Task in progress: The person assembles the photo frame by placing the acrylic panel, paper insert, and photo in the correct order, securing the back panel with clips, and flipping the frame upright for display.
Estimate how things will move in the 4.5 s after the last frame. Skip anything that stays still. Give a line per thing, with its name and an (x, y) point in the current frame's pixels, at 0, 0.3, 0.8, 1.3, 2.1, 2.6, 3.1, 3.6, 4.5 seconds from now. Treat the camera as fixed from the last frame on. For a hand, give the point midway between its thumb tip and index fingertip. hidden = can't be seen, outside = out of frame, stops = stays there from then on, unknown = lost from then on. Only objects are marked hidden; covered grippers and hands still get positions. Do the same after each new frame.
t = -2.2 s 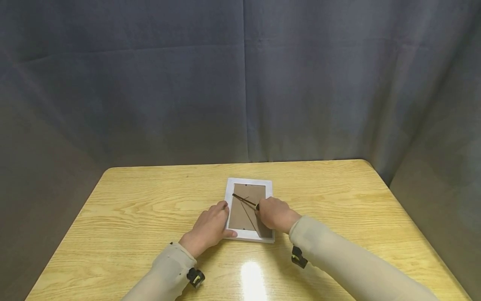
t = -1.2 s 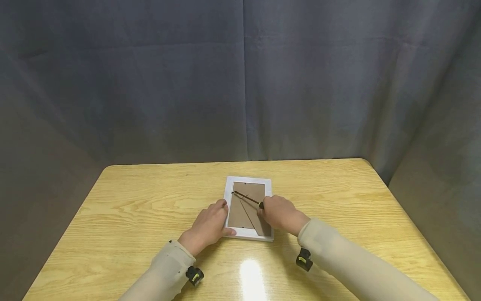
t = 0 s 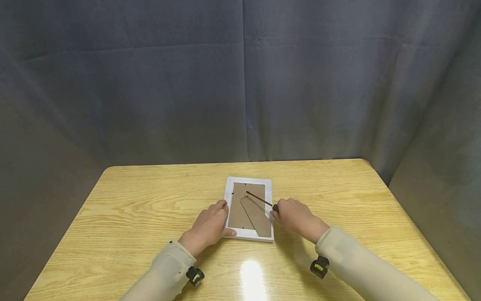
black and yellow screwdriver: (274, 207) (277, 208) (285, 209) (292, 213) (296, 222) (295, 222) (296, 220) (295, 222) (291, 223)
right hand: (277, 211) (278, 212) (286, 212) (293, 217) (296, 225) (295, 226) (295, 225) (295, 226) (291, 227)

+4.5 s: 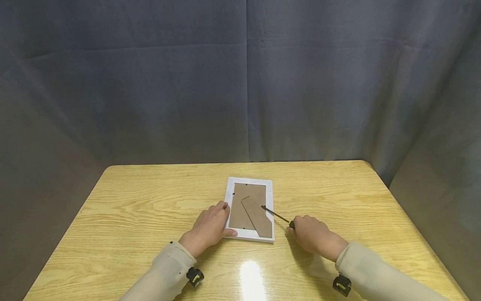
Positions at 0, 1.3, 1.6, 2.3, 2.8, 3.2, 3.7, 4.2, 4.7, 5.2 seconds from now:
black and yellow screwdriver: (292, 224) (293, 222) (292, 221) (292, 223) (293, 222) (294, 221) (291, 221) (285, 228) (277, 236) (279, 241)
right hand: (292, 228) (293, 226) (292, 225) (292, 226) (293, 226) (295, 225) (292, 224) (287, 231) (280, 238) (281, 242)

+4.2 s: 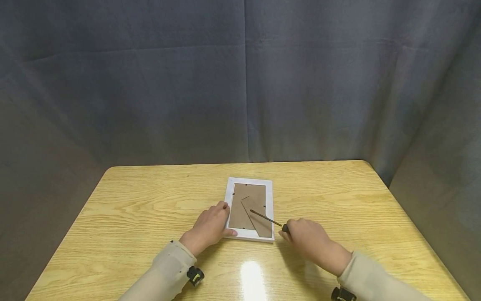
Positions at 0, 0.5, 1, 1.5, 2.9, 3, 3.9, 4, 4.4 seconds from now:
black and yellow screwdriver: (284, 227) (277, 235) (278, 240) stops
right hand: (286, 230) (280, 238) (281, 242) stops

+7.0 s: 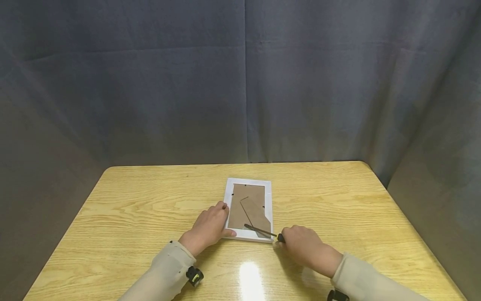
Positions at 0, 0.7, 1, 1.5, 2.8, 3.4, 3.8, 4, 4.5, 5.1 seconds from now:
black and yellow screwdriver: (280, 237) (288, 230) (293, 226) (305, 222) (327, 216) (329, 214) (332, 214) (334, 214) (334, 217) (335, 218)
right hand: (281, 240) (289, 234) (292, 231) (303, 226) (326, 220) (327, 218) (328, 219) (330, 219) (331, 222) (332, 223)

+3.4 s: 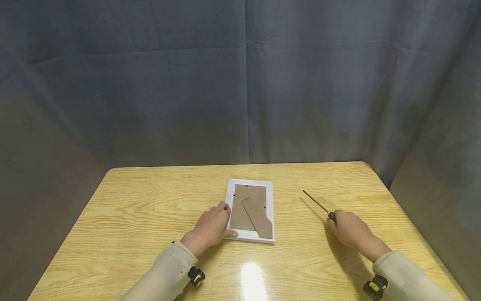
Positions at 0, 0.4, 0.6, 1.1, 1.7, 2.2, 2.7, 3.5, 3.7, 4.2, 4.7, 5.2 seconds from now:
left hand: (235, 218) (235, 218) (235, 218) (235, 218) (235, 218) (235, 218) (235, 218) (235, 218) (235, 218) (235, 218) (235, 217) (236, 208)
right hand: (329, 219) (330, 219) (332, 219) (332, 223) (334, 224) (334, 224) (334, 221) (332, 223) (332, 222) (329, 213) (308, 214) (284, 215)

